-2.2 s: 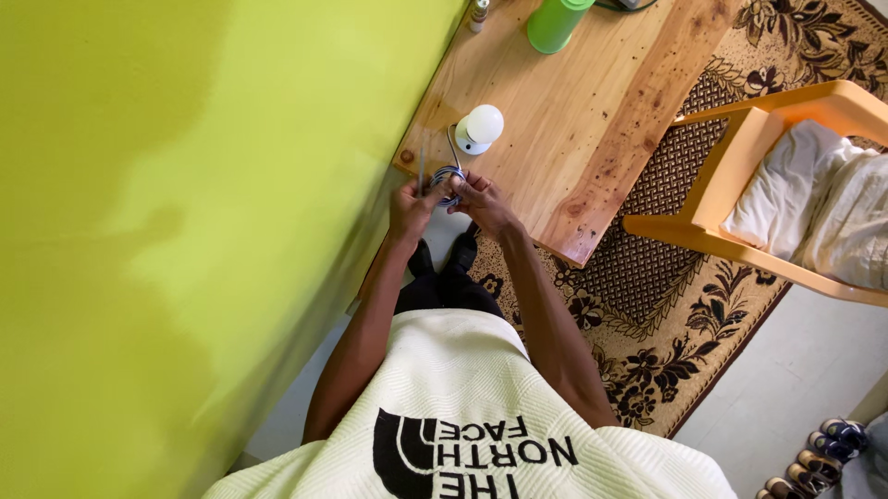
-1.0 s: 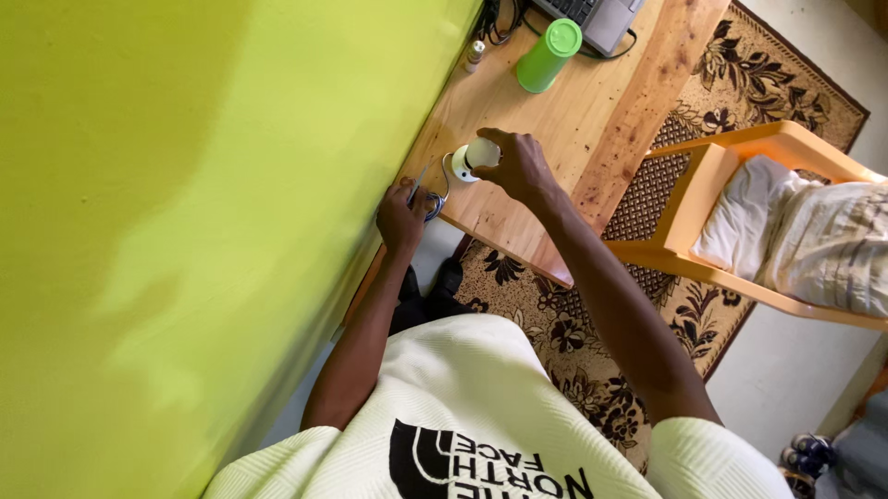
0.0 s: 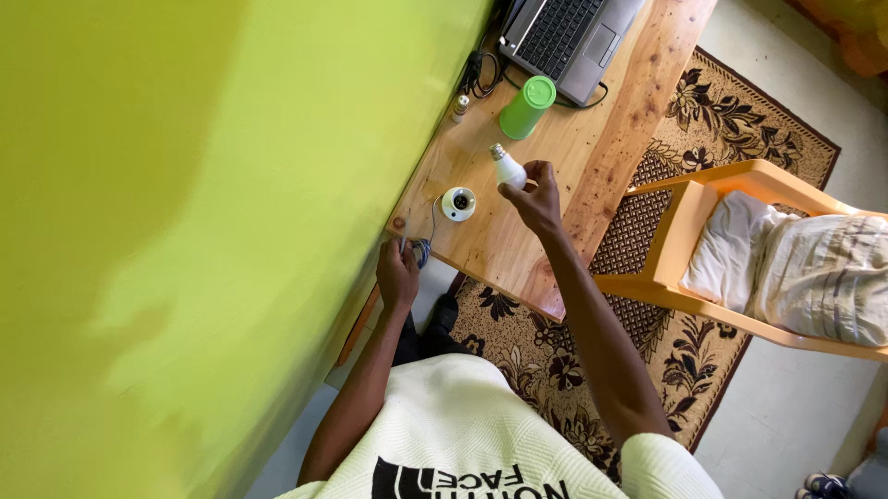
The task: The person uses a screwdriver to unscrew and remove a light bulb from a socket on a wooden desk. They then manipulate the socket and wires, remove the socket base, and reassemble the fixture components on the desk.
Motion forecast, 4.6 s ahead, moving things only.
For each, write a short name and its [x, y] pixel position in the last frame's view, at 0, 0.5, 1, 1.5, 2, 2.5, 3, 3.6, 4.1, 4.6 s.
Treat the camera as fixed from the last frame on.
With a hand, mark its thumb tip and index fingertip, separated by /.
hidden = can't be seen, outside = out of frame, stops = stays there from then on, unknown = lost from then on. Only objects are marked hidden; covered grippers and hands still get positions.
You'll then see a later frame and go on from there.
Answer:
white light bulb: [509, 169] [500, 150] [506, 152] [515, 144] stops
green plastic cup: [526, 108] [526, 108] [526, 108] [526, 108] [541, 95] [544, 101] [536, 99] [603, 120] [562, 123] [539, 108]
coiled blue wire: [419, 251] [428, 260] [433, 259] [448, 232] [432, 264] [440, 273] hidden hidden hidden hidden
slim clear-handled screwdriver: [404, 236] [414, 249] [407, 246] [444, 213] [426, 245] [421, 242] [441, 232] [437, 233] [439, 236] [444, 238]
left hand: [407, 244]/[405, 246] [421, 255]/[414, 255] [426, 250]/[412, 256] [468, 223]/[449, 203] [449, 258]/[433, 246] [441, 252]/[427, 242] [459, 242]/[448, 235] [457, 242]/[447, 232] [458, 245]/[448, 237] [462, 247]/[450, 240]
right hand: [502, 186]/[526, 169] [496, 169]/[515, 147] [498, 169]/[521, 142] [531, 172]/[550, 169] [536, 100]/[572, 70] [539, 102]/[581, 75] [523, 106]/[557, 70] [612, 127]/[641, 119] [555, 133]/[589, 96] [531, 122]/[571, 81]

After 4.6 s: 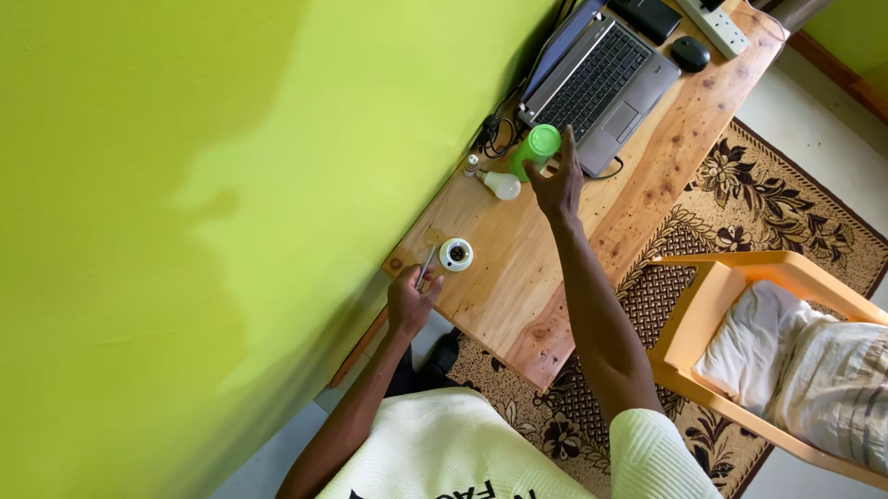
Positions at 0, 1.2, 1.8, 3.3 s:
white light bulb: [501, 184] [567, 177] [579, 177] [579, 177]
small glass bottle: [470, 165] [470, 165] [482, 158] [560, 189]
right hand: [529, 164]/[573, 129] [558, 193]/[586, 179] [480, 165]/[493, 155] [545, 198]/[563, 190]

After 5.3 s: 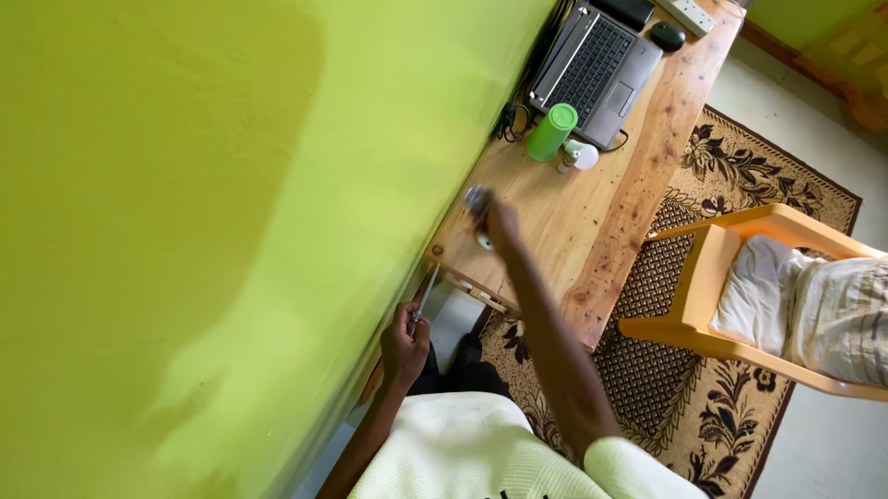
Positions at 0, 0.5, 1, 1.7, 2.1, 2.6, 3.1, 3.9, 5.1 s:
coiled blue wire: [476, 201] [462, 170] stops
slim clear-handled screwdriver: [425, 297] [461, 261] [527, 163] [581, 120] [583, 133] [578, 148] [576, 158] [513, 176] [468, 199]
round white socket base: [484, 240] [484, 240] [484, 240] [484, 240] [484, 240] [484, 240] [493, 233] [482, 243] [465, 245]
small white socket ring: [487, 233] [487, 233] [487, 233] [487, 233] [487, 233] [487, 233] [487, 233] [482, 245] [466, 244]
left hand: [424, 318]/[421, 310] [446, 299]/[441, 281] [465, 235]/[461, 221] [505, 206]/[500, 199] [512, 203]/[501, 205] [505, 213]/[500, 209] [507, 215]/[498, 212] [461, 221]/[453, 212] [447, 268]/[448, 228]
right hand: [486, 197]/[478, 214] [515, 159]/[496, 192] [504, 235]/[492, 243] [492, 225]/[482, 225] [520, 219]/[515, 218] [501, 240]/[500, 237] [501, 243]/[504, 231] [479, 261]/[476, 234] [479, 268]/[472, 230]

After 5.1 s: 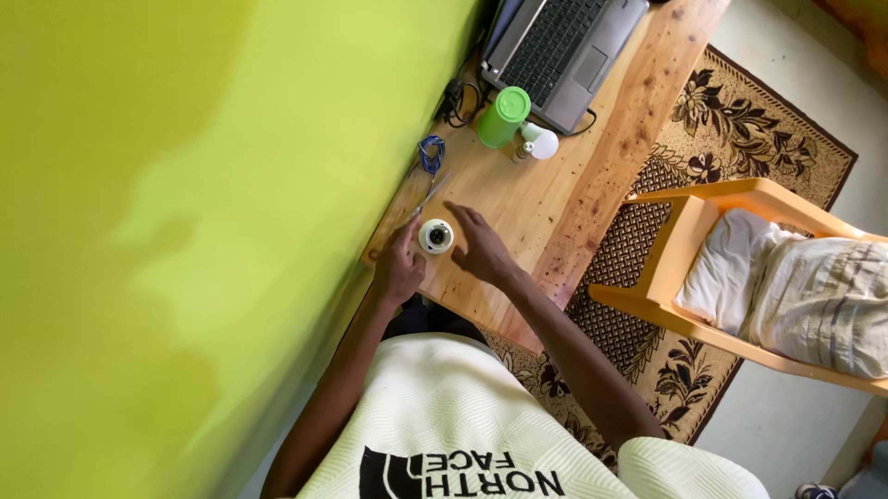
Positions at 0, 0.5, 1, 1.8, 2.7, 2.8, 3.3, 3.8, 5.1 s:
round white socket base: [436, 236] [436, 236] [436, 236] [436, 238] [438, 237] [439, 236] [464, 220] stops
small white socket ring: [437, 236] [437, 236] [437, 236] [439, 236] [443, 236] [448, 237] [443, 269] [438, 295] [438, 295]
left hand: [417, 256]/[417, 215] [433, 237]/[420, 252] [404, 229]/[416, 239] [429, 240]/[429, 227] [437, 236]/[436, 236] [432, 241]/[438, 254] [453, 289]/[446, 275] [457, 265]/[451, 264] [440, 369]/[439, 354]
right hand: [452, 253]/[444, 215] [460, 238]/[456, 228] [473, 233]/[466, 219] [458, 248]/[448, 228] [458, 251]/[445, 227] [463, 243]/[447, 217] [480, 272]/[484, 252] [488, 267]/[487, 251] [452, 381]/[455, 375]

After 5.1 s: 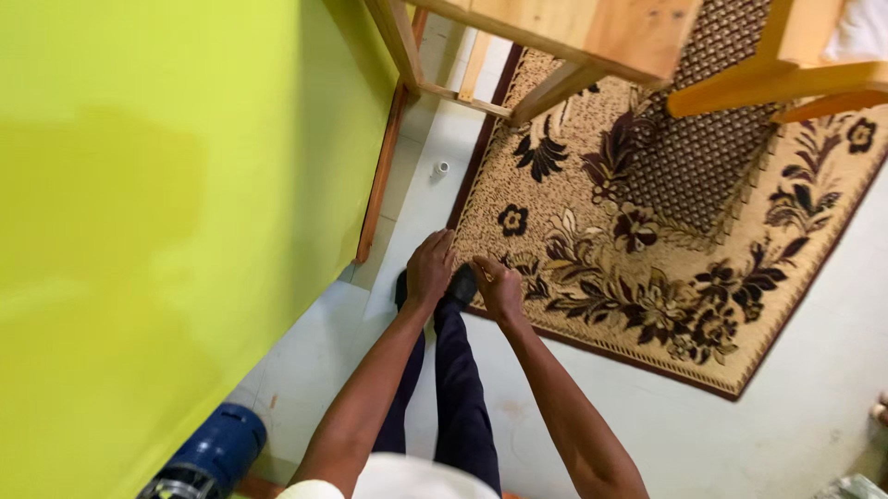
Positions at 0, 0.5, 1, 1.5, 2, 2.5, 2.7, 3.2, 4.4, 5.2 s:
small white socket ring: [443, 168] [443, 168] [451, 191] [487, 304] [601, 264] outside outside outside outside outside
left hand: [454, 250]/[450, 230] [445, 223]/[443, 202] [438, 232]/[436, 214] [487, 301]/[483, 281] [599, 269]/[587, 241] [532, 3]/outside outside outside [413, 15]/outside [368, 27]/[366, 27]
right hand: [473, 262]/[476, 254] [454, 195]/[457, 183] [445, 197]/[451, 197] [489, 308]/[490, 291] [581, 274]/[617, 246] outside outside outside [432, 11]/[409, 15] outside

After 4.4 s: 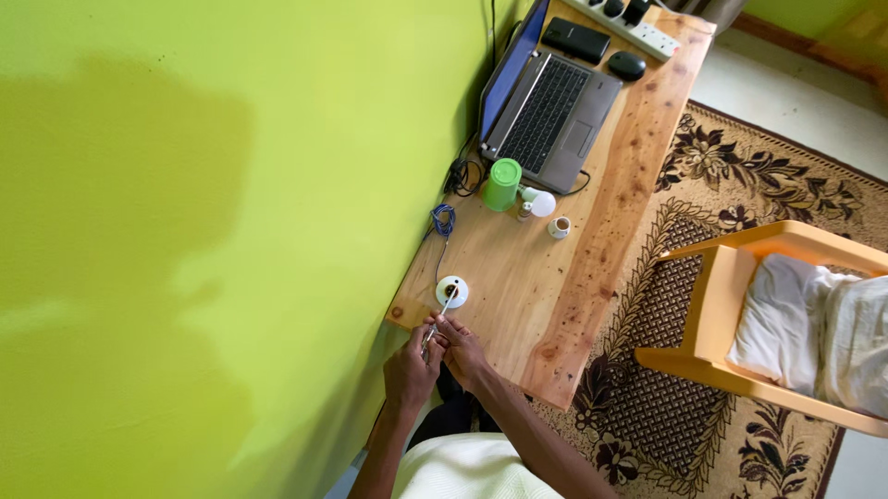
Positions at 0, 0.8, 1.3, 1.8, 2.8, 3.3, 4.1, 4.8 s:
slim clear-handled screwdriver: [440, 316] [422, 307] [418, 284] [422, 283] [424, 283] [425, 282] [428, 280] [423, 291]
left hand: [434, 338]/[430, 322] [415, 330]/[413, 325] [412, 308]/[410, 306] [416, 305]/[414, 301] stops
right hand: [443, 318]/[433, 315] [442, 297]/[462, 285] [440, 298]/[445, 283] [453, 299]/[436, 281] [446, 297]/[448, 273] [444, 298]/[449, 274] [449, 300]/[433, 271] [449, 306]/[441, 280]

